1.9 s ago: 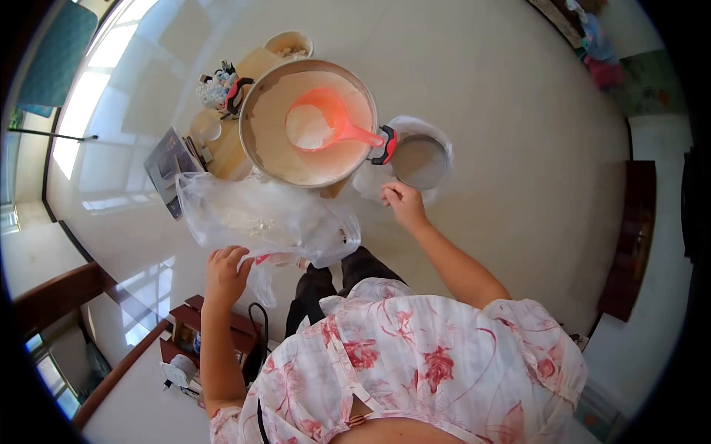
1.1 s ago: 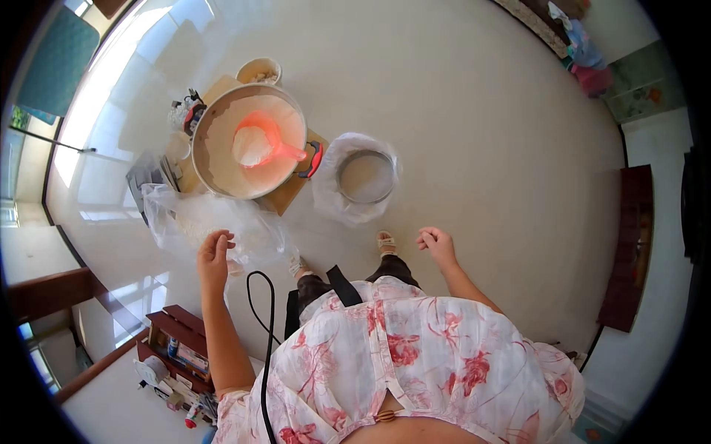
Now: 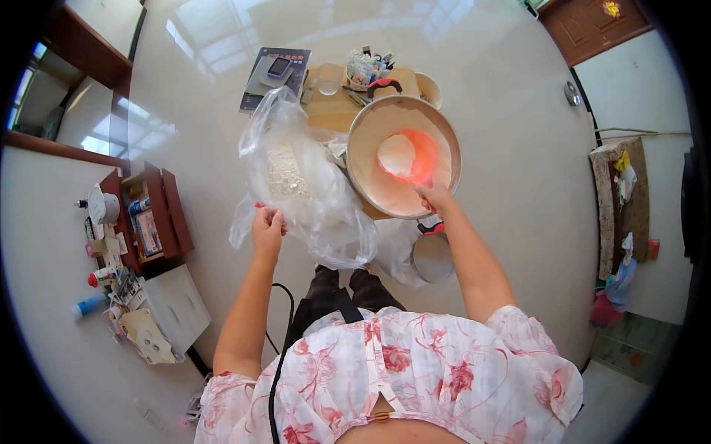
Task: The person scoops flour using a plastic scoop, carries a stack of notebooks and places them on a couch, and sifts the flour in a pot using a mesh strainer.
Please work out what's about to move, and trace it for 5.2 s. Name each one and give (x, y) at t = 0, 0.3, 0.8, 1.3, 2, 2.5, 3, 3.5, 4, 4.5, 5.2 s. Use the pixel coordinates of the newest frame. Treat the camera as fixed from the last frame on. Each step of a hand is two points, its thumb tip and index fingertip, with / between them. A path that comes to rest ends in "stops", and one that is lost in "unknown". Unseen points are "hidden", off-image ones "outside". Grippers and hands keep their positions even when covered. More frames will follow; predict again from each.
orange plastic scoop: (408, 158) (424, 145) (293, 178) (316, 172) (299, 180) (300, 180) (321, 143) (319, 146) (317, 162) (324, 167) (497, 187)
clear plastic bag of flour: (300, 183) (298, 183) (283, 178) (284, 183) (312, 184) (310, 176) (303, 178) (304, 178) (302, 183) (300, 183) (311, 186)
left hand: (280, 212)/(280, 215) (278, 211)/(282, 218) (262, 214)/(272, 221) (259, 206)/(256, 207) (308, 126)/(325, 125) (329, 114)/(328, 116) (328, 103)/(327, 104) (328, 108)/(328, 108) (318, 116)/(320, 116) (293, 118)/(301, 118) (299, 223)/(307, 212)
right hand: (415, 191)/(419, 189) (437, 189)/(440, 186) (323, 222)/(328, 224) (326, 208)/(331, 209) (307, 216)/(309, 217) (307, 217)/(309, 218) (337, 176)/(337, 151) (337, 181)/(331, 154) (345, 197)/(343, 169) (359, 220)/(359, 190) (504, 238)/(498, 237)

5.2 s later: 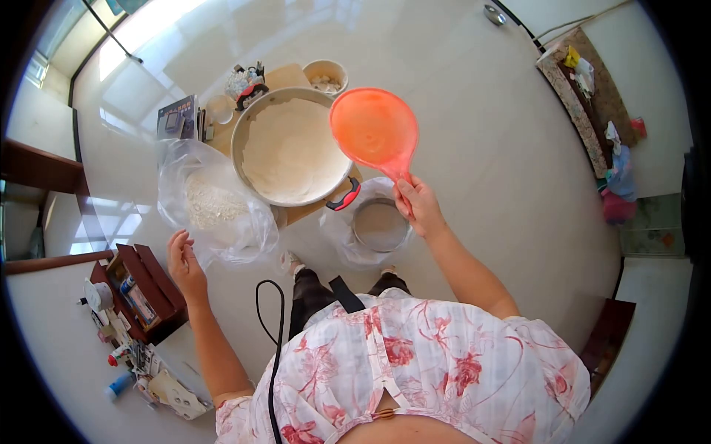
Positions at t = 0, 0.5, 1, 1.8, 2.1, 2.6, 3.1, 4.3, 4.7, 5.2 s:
orange plastic scoop: (374, 130) (402, 137) (364, 132) (347, 112) (305, 117) (294, 135) (389, 235) (461, 233) (460, 245) (451, 261)
round metal mesh strainer: (380, 225) (380, 225) (380, 225) (380, 225) (380, 225) (380, 225) hidden (366, 228) (347, 248) (281, 131)
left hand: (188, 245)/(189, 234) (294, 330)/(295, 321) (324, 340)/(320, 333) (441, 316)/(435, 312) (449, 295)/(443, 293) (446, 247)/(439, 246) (418, 194)/(405, 195) (459, 213)/(450, 206) (458, 222)/(448, 214) (447, 232)/(440, 227)
right hand: (400, 179)/(396, 181) (439, 170)/(434, 177) (407, 149)/(406, 159) (391, 116)/(391, 123) (347, 114)/(347, 119) (329, 114)/(335, 117) (400, 186)/(401, 185) (352, 237)/(352, 238) (320, 235)/(316, 234) (296, 95)/(299, 100)

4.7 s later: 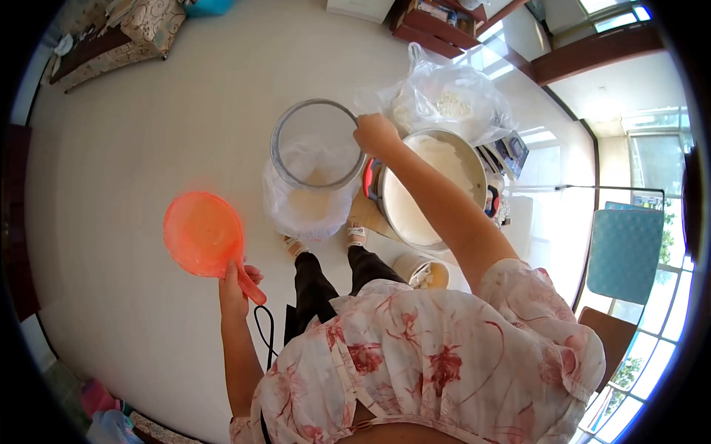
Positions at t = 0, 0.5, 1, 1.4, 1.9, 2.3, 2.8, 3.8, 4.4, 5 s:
orange plastic scoop: (204, 235) (212, 197) (232, 187) (239, 194) (245, 194) (241, 201) (238, 203) (224, 216) (224, 222) (229, 216)
round metal mesh strainer: (318, 145) (458, 206) (478, 208) (492, 207) (486, 209) (477, 210) (451, 201) (394, 185) (489, 197) (483, 199)
left hand: (228, 259)/(244, 259) (241, 230)/(251, 232) (257, 226)/(266, 229) (263, 229)/(273, 232) (269, 231)/(278, 236) (266, 237)/(276, 241) (265, 240)/(275, 242) (252, 247)/(263, 247) (253, 250)/(263, 252) (258, 247)/(267, 249)
right hand: (362, 134)/(363, 134) (471, 241)/(465, 240) (493, 243)/(489, 240) (503, 238)/(500, 237) (501, 234)/(501, 238) (495, 233)/(496, 234) (476, 221)/(469, 226) (419, 203)/(419, 209) (503, 225)/(500, 224) (501, 221)/(500, 223)

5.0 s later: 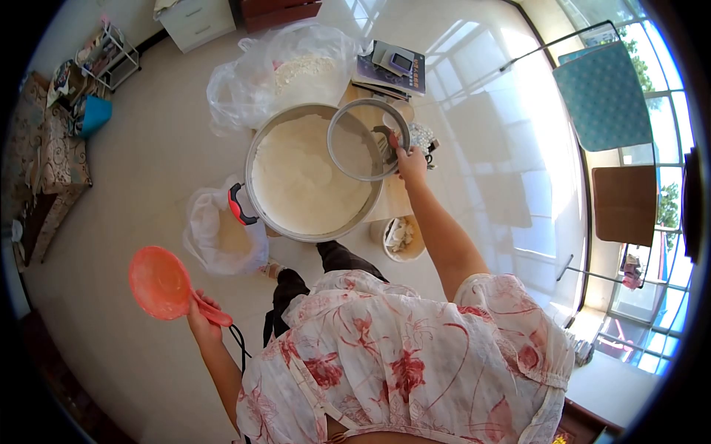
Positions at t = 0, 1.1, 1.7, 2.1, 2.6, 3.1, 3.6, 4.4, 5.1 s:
orange plastic scoop: (161, 284) hidden (164, 282) (164, 281) (161, 286) (162, 291) (148, 256) (202, 231) (228, 226)
round metal mesh strainer: (369, 140) (385, 140) (375, 146) (364, 153) (317, 169) (314, 172) stops
right hand: (400, 150)/(406, 150) (407, 157)/(406, 162) (401, 158)/(408, 166) (396, 163)/(401, 162) (348, 176)/(351, 178) (347, 178)/(350, 184) (283, 227)/(286, 220) (245, 246)/(246, 251) (250, 240)/(248, 232)

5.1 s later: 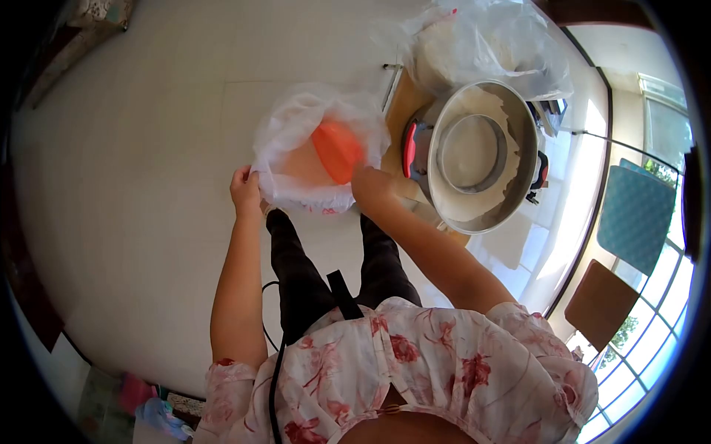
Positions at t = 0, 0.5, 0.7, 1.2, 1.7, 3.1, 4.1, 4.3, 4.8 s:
orange plastic scoop: (338, 151) (331, 155) (338, 143) (335, 141) hidden (329, 187) (323, 167) (323, 157) (319, 155)
left hand: (259, 172)/(257, 165) (266, 168)/(268, 165) (269, 165)/(274, 158) (251, 184)/(259, 185) (270, 178)/(292, 170) (273, 161)/(269, 150) (298, 140)/(285, 119) (292, 159)/(287, 137) (282, 153)/(273, 145)
right hand: (362, 184)/(364, 173) (337, 165)/(350, 146) (344, 160)/(357, 131) (348, 140)/(348, 118) (306, 155)/(317, 136) (315, 160)/(326, 141) (325, 168)/(326, 141) (332, 160)/(332, 133) (331, 167)/(328, 139)

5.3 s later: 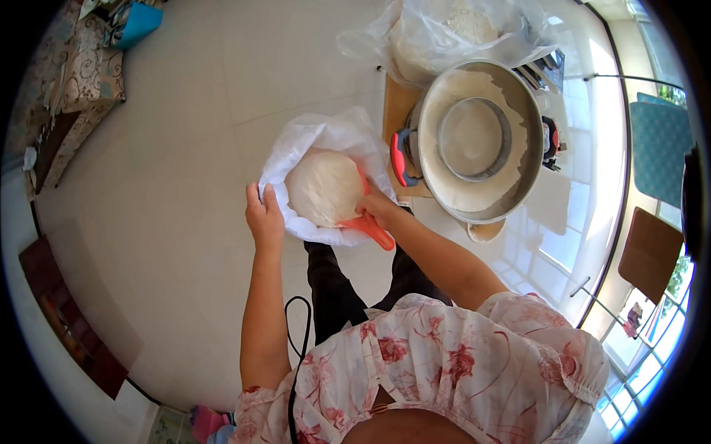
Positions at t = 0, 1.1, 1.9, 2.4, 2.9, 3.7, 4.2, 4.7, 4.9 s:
orange plastic scoop: (329, 190) (360, 213) (518, 162) (509, 157) (510, 161) (514, 164) (510, 163) (516, 163) (520, 165)
left hand: (268, 185)/(263, 182) (256, 209)/(254, 201) (440, 179)/(430, 171) (542, 174)/(548, 151) (524, 161)/(529, 140) (522, 150)/(527, 135) (511, 140)/(515, 126) (493, 124)/(493, 116) (492, 117)/(490, 112)
right hand: (359, 208)/(349, 175) (410, 242)/(385, 206) (537, 197)/(522, 165) (523, 194)/(517, 160) (524, 196)/(517, 159) (526, 193)/(518, 158) (522, 190)/(515, 156) (530, 192)/(521, 157) (533, 193)/(523, 157)

